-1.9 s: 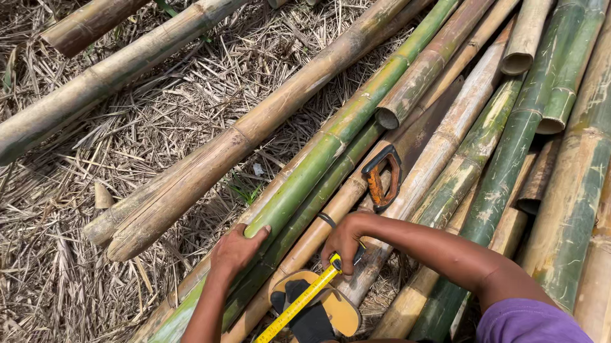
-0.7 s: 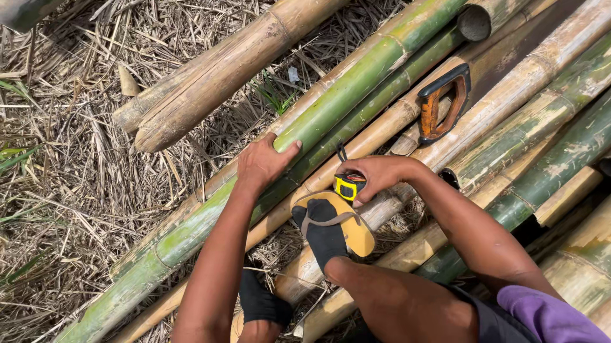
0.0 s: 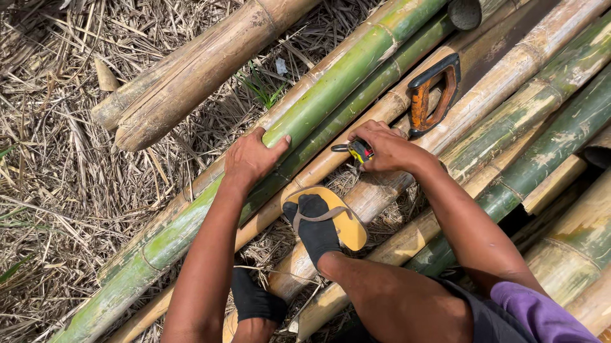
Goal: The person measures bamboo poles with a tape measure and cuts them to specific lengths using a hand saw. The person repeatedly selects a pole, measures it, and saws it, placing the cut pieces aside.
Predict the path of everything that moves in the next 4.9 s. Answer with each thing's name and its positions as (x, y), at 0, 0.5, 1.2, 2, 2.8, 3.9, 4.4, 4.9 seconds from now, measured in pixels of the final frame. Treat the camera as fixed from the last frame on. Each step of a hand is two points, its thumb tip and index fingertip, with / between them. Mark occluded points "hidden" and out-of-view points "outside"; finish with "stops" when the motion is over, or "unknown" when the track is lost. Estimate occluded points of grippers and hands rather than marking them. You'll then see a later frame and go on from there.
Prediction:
yellow and black tape measure: (359, 151) (367, 171) stops
hand saw with orange and black handle: (473, 57) (523, 73) (330, 85) (250, 85) (310, 151) (213, 29) (253, 79) (313, 144)
long green bamboo pole: (325, 95) (334, 81) (256, 25) (254, 19) (260, 18) (269, 13) (270, 13) (258, 20)
left hand: (289, 139)/(263, 132) (281, 135)/(260, 131) (225, 61)/(191, 58) (216, 49)/(189, 56) (208, 42)/(188, 60) (227, 100)/(188, 68) (227, 93)/(181, 64) (223, 101)/(183, 76)
right hand: (368, 161)/(358, 129) (489, 111)/(504, 101) (371, 175)/(375, 179) (291, 159)/(295, 156) (362, 233)/(356, 220) (276, 121)/(285, 128) (311, 159)/(313, 157) (371, 227)/(369, 221)

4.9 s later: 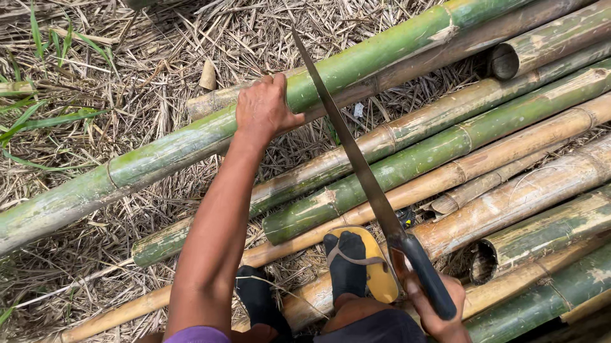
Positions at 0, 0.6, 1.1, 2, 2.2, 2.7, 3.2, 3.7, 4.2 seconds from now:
hand saw with orange and black handle: (368, 181) (361, 173) (377, 209) (300, 49) (357, 184) (327, 116) (308, 63) (304, 56) (312, 71)
long green bamboo pole: (358, 64) (354, 64) (357, 73) (362, 67) (351, 73) (353, 78) (366, 67) (367, 65) (365, 59)
right hand: (405, 275)/(403, 269) (400, 265)/(397, 258) (417, 299)/(414, 281) (326, 120)/(332, 129) (395, 270)/(395, 262) (365, 207)/(370, 213) (338, 151)/(345, 161) (331, 132)/(338, 143) (344, 156)/(349, 162)

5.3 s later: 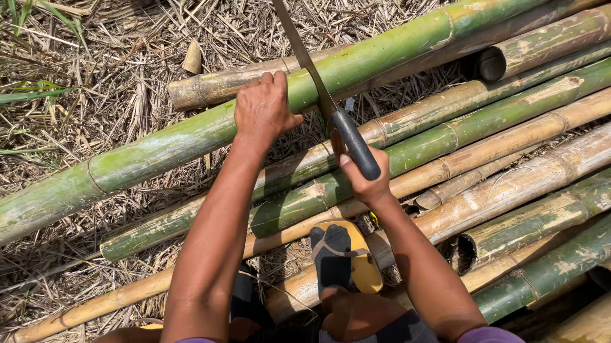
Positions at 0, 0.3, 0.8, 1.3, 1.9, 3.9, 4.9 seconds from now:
hand saw with orange and black handle: (320, 91) (362, 194) (340, 152) (325, 113) (316, 92) (378, 136) (378, 136)
long green bamboo pole: (358, 64) (352, 65) (351, 68) (352, 64) (360, 80) outside outside
short green bamboo piece: hidden hidden hidden hidden hidden (336, 203) outside
left hand: (298, 122)/(275, 86) (295, 120)/(274, 86) (295, 125)/(272, 91) (296, 122)/(276, 82) (291, 122)/(274, 80) (219, 238)/(211, 196) (229, 132)/(230, 131)
right hand: (351, 175)/(357, 184) (400, 280)/(399, 267) (376, 242)/(373, 235) (352, 194)/(354, 194) (338, 163)/(343, 171) (467, 181)/(463, 178) (317, 168)/(314, 162)

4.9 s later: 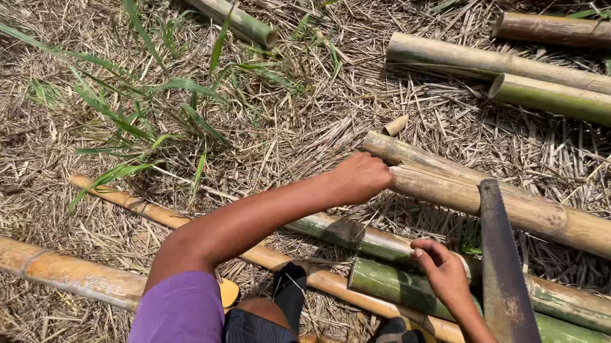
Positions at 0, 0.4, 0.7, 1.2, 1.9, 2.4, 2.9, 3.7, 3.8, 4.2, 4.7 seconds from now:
hand saw with orange and black handle: (503, 272) (492, 270) (482, 289) outside outside stops
long green bamboo pole: (559, 100) (559, 100) (552, 88) (581, 106) (528, 277) (535, 263) (475, 226) (263, 212) (264, 216) (362, 226) (436, 236)
left hand: (380, 178)/(381, 177) (442, 108)/(448, 99) (478, 79)/(459, 65) (483, 77)/(474, 75) (375, 234)/(366, 215) (491, 273)/(498, 226) (271, 244)/(277, 206) (298, 223)/(303, 195) (294, 226)/(299, 203) (337, 244)/(339, 216) (352, 262)/(358, 227)
right hand: (417, 251)/(415, 243) (455, 312)/(484, 305) outside outside outside (388, 258)/(381, 239) (486, 254)/(518, 217) (390, 222)/(392, 202) (420, 227)/(425, 212) (489, 258)/(500, 251) (503, 230)/(493, 228)

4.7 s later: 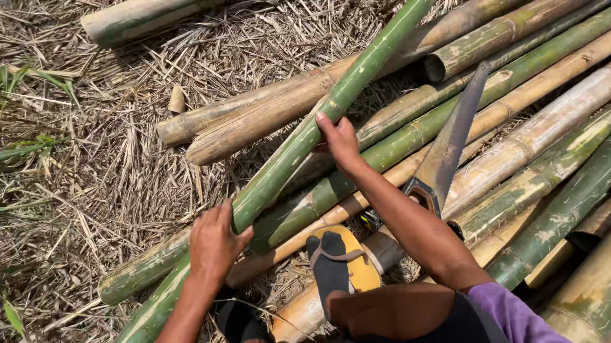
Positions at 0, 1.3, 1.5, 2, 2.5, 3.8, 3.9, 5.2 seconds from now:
yellow and black tape measure: (370, 220) (374, 223) (371, 220) (217, 257) (215, 274) (324, 158) (329, 146) (270, 202)
long green bamboo pole: (291, 157) (224, 214) (216, 222) (260, 193) (260, 193) (260, 193) (260, 193) (191, 318)
left hand: (249, 230)/(228, 201) (227, 242)/(190, 222) (220, 246)/(198, 228) (210, 244)/(230, 233) (198, 277)/(210, 261) outside outside outside
right hand: (321, 116)/(320, 119) (376, 239)/(388, 208) (375, 233)/(369, 206) (221, 296)/(184, 241) (219, 312)/(207, 250) (347, 170)/(321, 162) (349, 160)/(323, 154) (316, 169)/(305, 160)

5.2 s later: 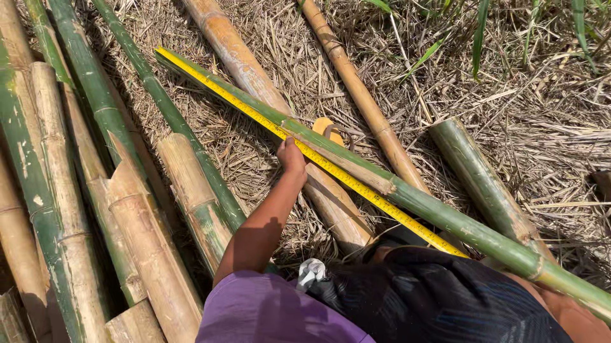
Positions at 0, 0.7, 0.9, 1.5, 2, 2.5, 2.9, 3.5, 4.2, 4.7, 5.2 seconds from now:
yellow and black tape measure: (475, 257) (578, 290) (604, 304) outside (610, 327) (609, 326) outside (491, 303) (490, 304) outside outside
long green bamboo pole: (391, 189) (455, 224) (486, 241) (520, 274) (538, 289) (539, 292) (479, 270) (373, 177) (463, 254) (548, 236) (579, 248)
left hand: (290, 136)/(297, 135) (368, 131)/(368, 125) (477, 178)/(479, 173) (559, 283)/(537, 260) (595, 306)/(555, 277) (605, 309)/(550, 289) (601, 310)/(551, 284) (590, 297)/(571, 279) outside/(568, 287) (590, 256)/(546, 232) (561, 245)/(532, 220)
right hand: (547, 332)/(546, 314) (576, 295)/(582, 289) (606, 303)/outside outside outside outside outside (491, 307)/(490, 287) (485, 309)/(491, 292) outside outside

